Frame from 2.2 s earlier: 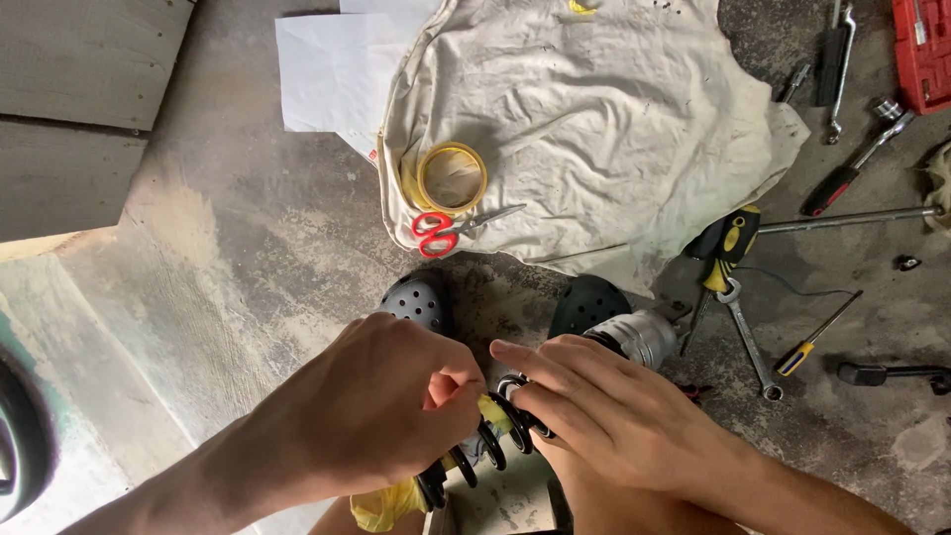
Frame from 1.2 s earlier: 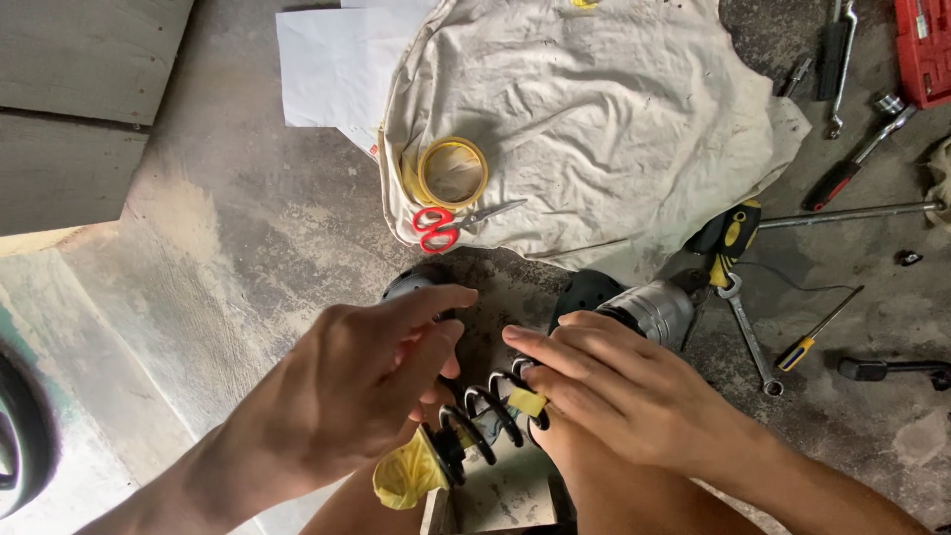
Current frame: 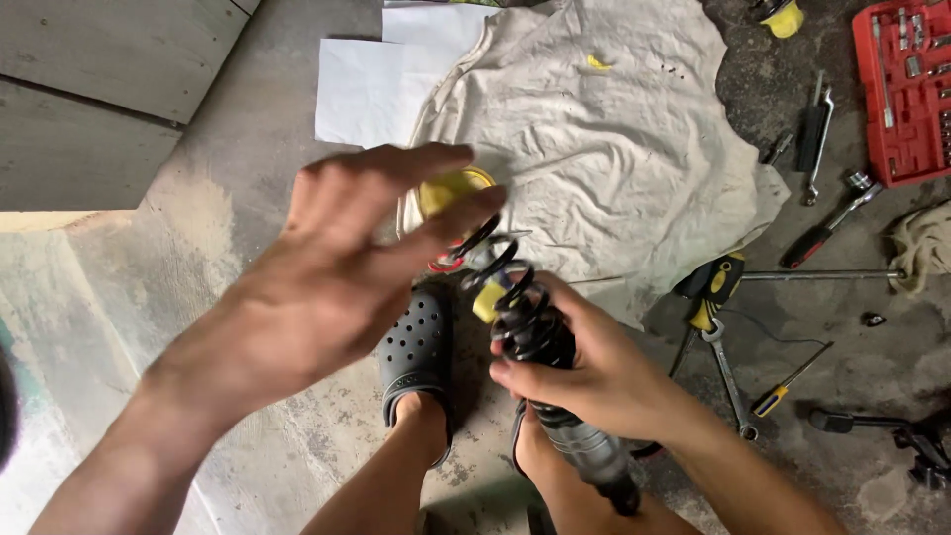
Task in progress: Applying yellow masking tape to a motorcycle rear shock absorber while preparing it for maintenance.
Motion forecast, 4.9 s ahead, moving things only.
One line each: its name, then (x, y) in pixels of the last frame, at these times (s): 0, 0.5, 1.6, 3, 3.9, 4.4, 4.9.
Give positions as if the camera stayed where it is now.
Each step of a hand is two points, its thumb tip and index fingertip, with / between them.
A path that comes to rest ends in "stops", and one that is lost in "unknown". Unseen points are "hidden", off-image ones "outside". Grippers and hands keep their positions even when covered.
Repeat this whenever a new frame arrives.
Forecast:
black coil-spring shock absorber: (529, 327) (536, 312) (520, 326) (529, 309) (529, 303) (534, 303) (511, 297)
strip of yellow masking tape: (487, 302) (503, 279) (495, 281) (510, 272) (515, 272) (517, 265) (502, 262)
left hand: (366, 242)/(476, 209) (498, 316)/(485, 281) (492, 267)/(494, 260) (465, 256)/(489, 220) (499, 329)/(501, 273) (491, 300)/(481, 301) (487, 268)/(496, 262)
right hand: (501, 377)/(498, 316) (493, 342)/(524, 280) (481, 360)/(518, 281) (490, 345)/(530, 271) (494, 333)/(539, 260) (501, 323)/(544, 264) (511, 335)/(529, 262)

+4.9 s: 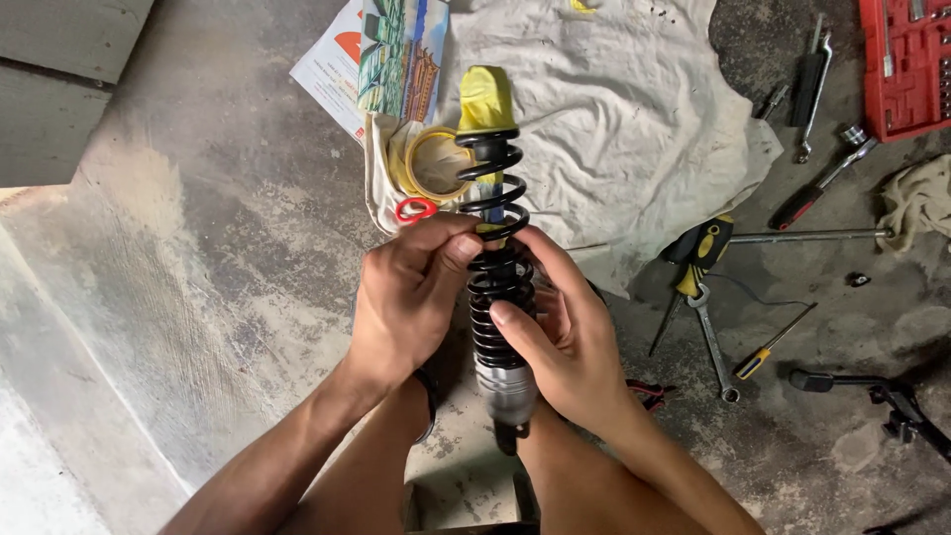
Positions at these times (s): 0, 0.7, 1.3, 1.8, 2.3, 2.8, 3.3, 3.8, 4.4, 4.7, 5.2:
black coil-spring shock absorber: (499, 270) (493, 285) (483, 293) (488, 289) (491, 281) (490, 277) (506, 276) (516, 278) (514, 288) (522, 280) (533, 281)
strip of yellow masking tape: (489, 233) (483, 248) (472, 262) (477, 264) (477, 256) (481, 260) (503, 255) (518, 276) (494, 277) (512, 278) (520, 281)
left hand: (473, 240)/(482, 234) (462, 246)/(474, 250) (444, 254)/(442, 290) (420, 301)/(440, 272) (455, 289)/(446, 249) (452, 306)/(468, 250) (430, 281)/(429, 251) (508, 311)/(500, 285) (477, 285)/(471, 275) (501, 310)/(483, 246) (511, 303)/(503, 275)
right hand: (499, 311)/(518, 234) (489, 324)/(508, 241) (489, 326)/(487, 271) (492, 324)/(511, 255) (484, 320)/(521, 242) (484, 321)/(523, 243) (494, 315)/(537, 220) (480, 330)/(505, 262) (541, 298)/(547, 245) (557, 283)/(552, 239) (564, 285)/(556, 240)

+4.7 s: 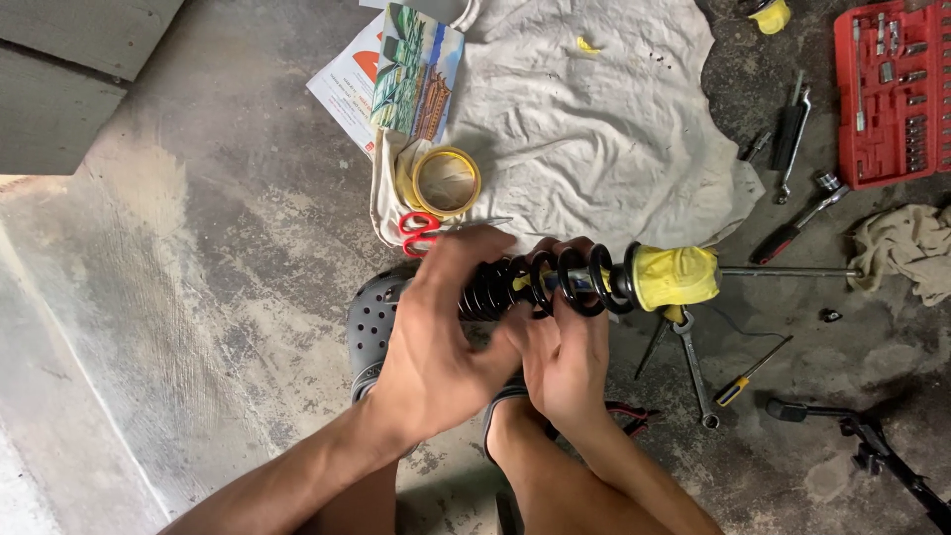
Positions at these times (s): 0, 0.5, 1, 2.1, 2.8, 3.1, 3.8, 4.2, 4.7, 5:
black coil-spring shock absorber: (530, 285) (542, 286) (548, 276) (545, 285) (523, 287) (518, 298) (516, 336) (526, 352) (510, 335) (503, 339)
strip of yellow masking tape: (520, 282) (535, 283) (530, 265) (563, 263) (560, 303) (547, 292) (572, 389) (596, 371) (566, 387) (556, 390)
left hand: (516, 310)/(503, 247) (524, 304)/(519, 276) (539, 304)/(529, 232) (505, 269)/(525, 239) (578, 420)/(610, 417) (574, 424)/(579, 341) (472, 391)/(469, 294) (455, 351)/(476, 281) (468, 387)/(517, 311) (502, 425)/(518, 333)
right hand: (564, 290)/(561, 248) (572, 291)/(566, 248) (587, 282)/(584, 236) (615, 264)/(577, 232) (578, 269)/(541, 245) (600, 277)/(556, 248) (591, 327)/(556, 259) (620, 345)/(596, 275) (561, 326)/(556, 284) (544, 321)/(523, 302)

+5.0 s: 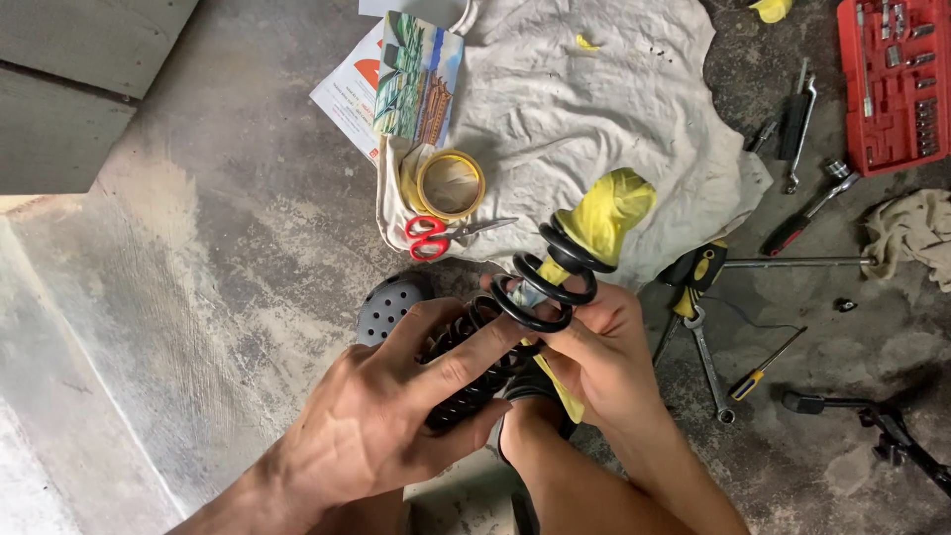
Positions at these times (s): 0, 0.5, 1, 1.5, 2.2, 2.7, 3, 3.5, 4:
black coil-spring shock absorber: (499, 331) (506, 312) (494, 299) (486, 303) (487, 343) (486, 326) (484, 309) (502, 303) (522, 291)
strip of yellow masking tape: (556, 382) (549, 346) (515, 281) (525, 288) (511, 325) (496, 305) (492, 289) (475, 227) (529, 231)
left hand: (501, 418)/(512, 324) (506, 368)/(510, 287) (501, 353)/(489, 261) (501, 371)/(479, 260) (466, 443)/(472, 296) (500, 387)/(469, 288) (514, 359)/(465, 268) (513, 346)/(500, 251) (530, 357)/(460, 240)
right hand: (541, 313)/(519, 294) (549, 317)/(532, 251) (537, 302)/(539, 289) (545, 296)/(542, 282) (568, 312)/(560, 277) (546, 356)/(545, 288) (541, 358)/(516, 276) (547, 292)/(583, 327) (573, 276)/(555, 246)

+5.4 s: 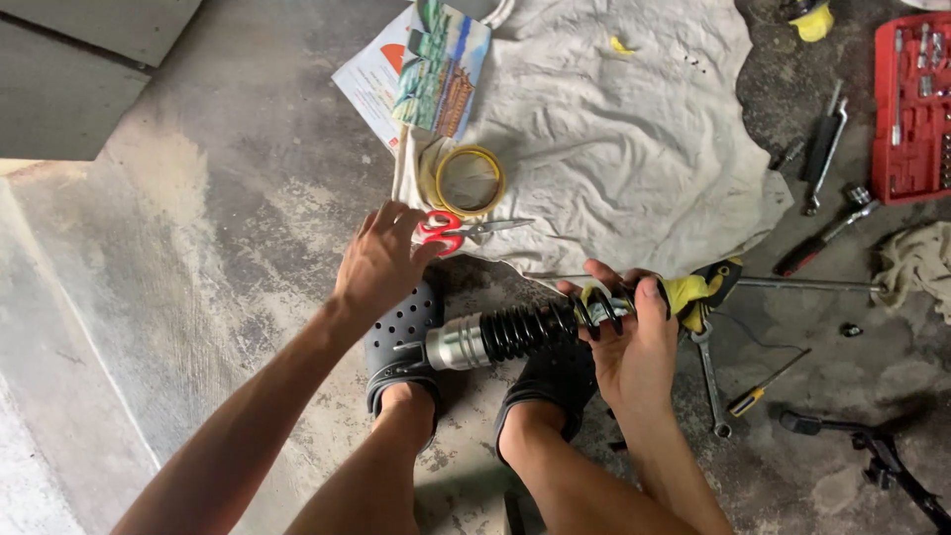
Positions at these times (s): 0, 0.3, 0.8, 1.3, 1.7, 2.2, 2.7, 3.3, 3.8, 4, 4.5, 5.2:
black coil-spring shock absorber: (556, 317) (552, 331) (555, 352) (562, 356) (566, 356) (567, 353) (573, 350) (559, 321) (539, 315) (535, 311) (530, 327) (534, 321)
red-handled scissors: (462, 230) (455, 230) (466, 307) (539, 315) (552, 295) (604, 323) (280, 198) (482, 230) stops
strip of yellow masking tape: (585, 300) (595, 298) (611, 304) (622, 314) (615, 329) (601, 326) (621, 327) (595, 315) (566, 298) (569, 287) (539, 313) (547, 300)
left hand: (442, 243)/(427, 217) (438, 238)/(433, 214) (374, 343)/(393, 318) (441, 360)/(473, 304) (440, 327)/(494, 278) (533, 389)/(595, 354) (236, 186)/(254, 184) (522, 412)/(537, 309) (530, 408)/(531, 286) (531, 408)/(532, 294) (508, 446)/(535, 335) (527, 439)/(541, 325)
right hand: (653, 280)/(623, 281) (679, 273)/(625, 278) (717, 278)/(646, 278) (719, 281)/(657, 275) (695, 274)/(650, 279) (664, 269)/(636, 275) (702, 266)/(662, 279) (688, 246)/(631, 239) (590, 342)/(607, 318) (613, 322)/(616, 300) (609, 321)/(593, 291) (652, 339)/(638, 315)

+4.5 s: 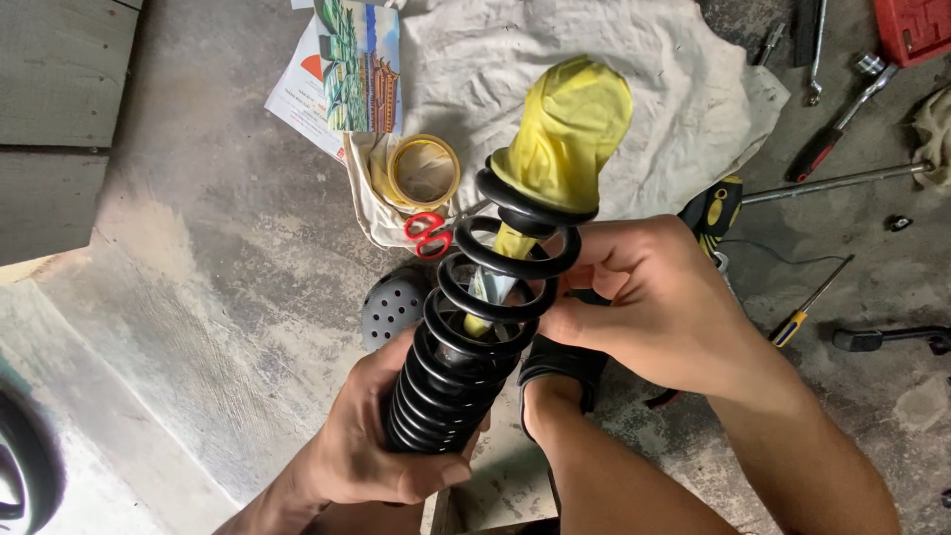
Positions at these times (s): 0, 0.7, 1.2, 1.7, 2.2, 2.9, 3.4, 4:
black coil-spring shock absorber: (470, 339) (468, 333) (512, 344) (521, 399) (492, 349) (476, 329) (477, 349) (481, 347)
strip of yellow masking tape: (477, 322) (478, 308) (542, 311) (555, 369) (517, 321) (492, 300) (496, 325) (497, 316)
left hand: (464, 473)/(478, 345) (480, 462)/(478, 335) (522, 422)/(468, 298) outside/(534, 404) (460, 506)/(517, 377) (482, 407)/(427, 308) (471, 423)/(420, 323) (483, 467)/(488, 348)
right hand: (546, 317)/(520, 289) (584, 330)/(563, 307) (565, 389)/(515, 287) (577, 380)/(542, 369) (519, 316)/(495, 259) (525, 299)/(503, 231) (526, 309)/(474, 246) (524, 309)/(456, 225)

